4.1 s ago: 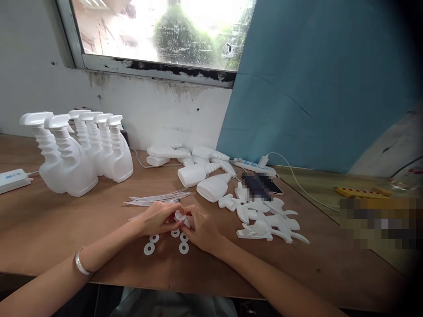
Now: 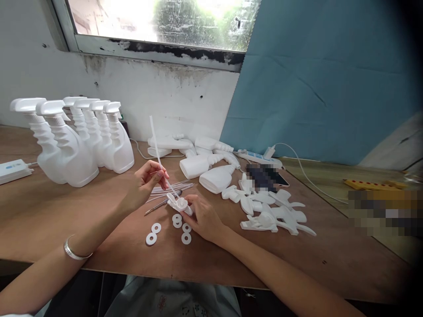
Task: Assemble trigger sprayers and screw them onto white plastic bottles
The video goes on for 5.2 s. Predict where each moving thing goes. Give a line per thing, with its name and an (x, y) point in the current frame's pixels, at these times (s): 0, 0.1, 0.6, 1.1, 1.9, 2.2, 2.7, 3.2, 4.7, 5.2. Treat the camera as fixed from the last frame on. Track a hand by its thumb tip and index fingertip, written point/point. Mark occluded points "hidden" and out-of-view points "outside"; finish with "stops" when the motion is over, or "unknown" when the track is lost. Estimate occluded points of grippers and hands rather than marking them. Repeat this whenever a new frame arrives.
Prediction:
white trigger sprayer head: (179, 204) (179, 204) (179, 204) (180, 205) (181, 205) (181, 205) (182, 205) (183, 205) (213, 189) (230, 187)
thin white dip tube: (157, 152) (159, 153) (161, 159) (165, 164) (188, 169) (201, 187) (206, 188) (188, 164) (171, 152) (184, 155)
white plastic bottle: (198, 166) (198, 166) (198, 166) (198, 166) (198, 166) (198, 166) (198, 166) (198, 166) (185, 161) (157, 155)
left hand: (164, 172)/(163, 173) (166, 174)/(164, 174) (167, 176)/(167, 176) (181, 191)/(183, 188) (186, 197)/(183, 199) (187, 199)/(182, 202) (185, 198)/(181, 201) (186, 198)/(182, 200) (175, 157)/(169, 154) unknown
right hand: (184, 212)/(184, 202) (185, 212)/(183, 202) (184, 212)/(183, 202) (184, 212)/(183, 202) (184, 212)/(183, 201) (184, 211)/(183, 201) (184, 211)/(183, 202) (184, 210)/(184, 200) (211, 190)/(214, 185) (228, 185)/(228, 181)

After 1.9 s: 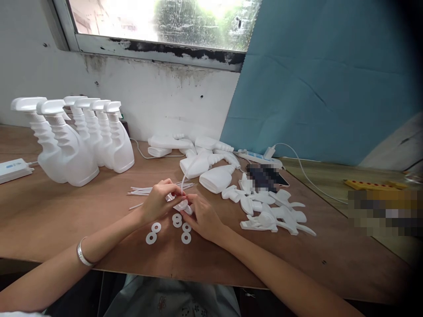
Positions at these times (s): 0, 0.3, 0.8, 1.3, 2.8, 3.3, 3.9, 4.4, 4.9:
white trigger sprayer head: (181, 205) (181, 205) (182, 205) (183, 205) (213, 189) (230, 187) (234, 187) (229, 186) (212, 188)
thin white dip tube: (188, 169) (201, 186) (206, 188) (188, 164) (171, 152) (184, 155) (185, 155) (183, 161) (194, 182)
white plastic bottle: (198, 166) (198, 166) (198, 166) (198, 166) (185, 160) (157, 155) (114, 147) (117, 151) (152, 167)
left hand: (186, 197)/(183, 199) (187, 199)/(182, 201) (185, 198)/(181, 201) (186, 198)/(182, 200) (175, 157)/(169, 154) unknown
right hand: (184, 211)/(183, 201) (184, 211)/(183, 201) (184, 210)/(183, 201) (184, 210)/(184, 199) (211, 190)/(215, 185) (228, 185)/(229, 181) (229, 186)/(230, 180) (226, 184)/(228, 180) (207, 190)/(210, 184)

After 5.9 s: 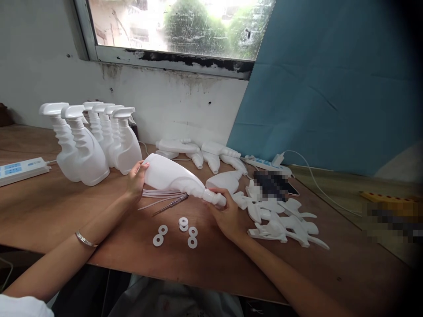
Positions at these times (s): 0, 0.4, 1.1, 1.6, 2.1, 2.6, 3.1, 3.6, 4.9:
white trigger sprayer head: (217, 199) (217, 201) (216, 200) (214, 206) (214, 203) (212, 209) (212, 210) (206, 206) (207, 199)
white plastic bottle: (171, 175) (171, 174) (171, 175) (170, 175) (170, 175) (170, 176) (170, 177) (164, 175) (160, 170)
left hand: (148, 163)/(150, 163) (147, 160)/(150, 158) (148, 161)/(150, 160) (148, 161)/(150, 159) (149, 160)/(150, 159) (149, 161)/(150, 158) (149, 161)/(151, 159) (144, 158)/(146, 159) (140, 159)/(137, 147)
right hand: (207, 201)/(210, 191) (208, 198)/(210, 194) (205, 201)/(211, 194) (207, 195)/(211, 207) (203, 200)/(208, 198) (203, 199)/(204, 206) (205, 197)/(205, 206) (215, 208)/(206, 190) (207, 195)/(199, 208)

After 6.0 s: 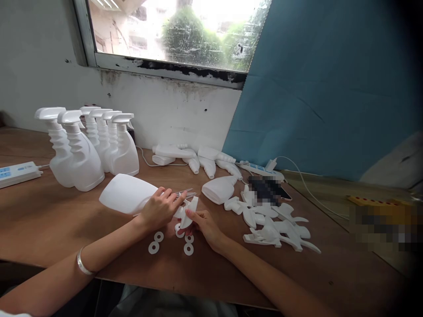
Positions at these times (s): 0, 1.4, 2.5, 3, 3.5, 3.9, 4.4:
left hand: (173, 203)/(186, 193) (176, 203)/(184, 193) (181, 211)/(182, 196) (182, 213)/(183, 195) (178, 208)/(180, 198) (181, 212)/(180, 200) (176, 209)/(180, 201)

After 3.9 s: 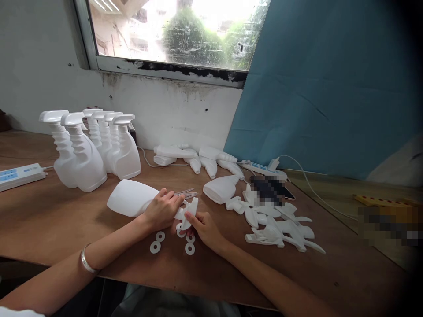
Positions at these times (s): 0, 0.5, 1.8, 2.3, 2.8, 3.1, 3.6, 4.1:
white trigger sprayer head: (188, 213) (187, 213) (143, 154) (105, 142) (93, 133) (86, 128) stops
white plastic bottle: (138, 199) (139, 199) (120, 181) (100, 179) (100, 177) (101, 176) (100, 169) (99, 168)
left hand: (182, 212)/(181, 200) (177, 209)/(181, 201) (145, 164)/(144, 154) (117, 153)/(114, 149) unknown
right hand: (186, 212)/(182, 229) (188, 211)/(181, 229) (193, 206)/(183, 227) (190, 209)/(183, 228) (188, 211)/(184, 228) stops

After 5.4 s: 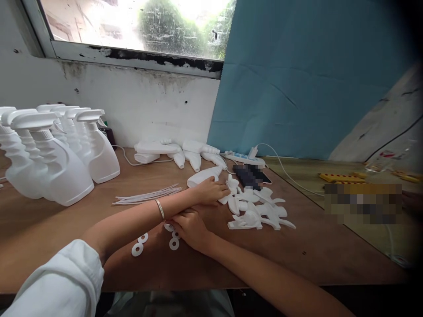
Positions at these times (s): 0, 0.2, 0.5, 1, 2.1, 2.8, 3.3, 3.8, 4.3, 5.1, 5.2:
white trigger sprayer head: (223, 196) (224, 196) (194, 188) (167, 201) (167, 205) stops
white ring gasket: (169, 225) (170, 220) (172, 213) (175, 199) (172, 202) (174, 202) (173, 202) hidden hidden hidden hidden
left hand: (220, 204)/(225, 194) (222, 202)/(225, 193) (198, 191)/(194, 182) (176, 203)/(173, 195) (176, 208)/(170, 201) (175, 207)/(172, 207) stops
right hand: (169, 220)/(167, 221) (167, 222)/(166, 223) (173, 218)/(167, 221) (181, 204)/(177, 205) (179, 206)/(171, 204) (178, 207)/(176, 207) stops

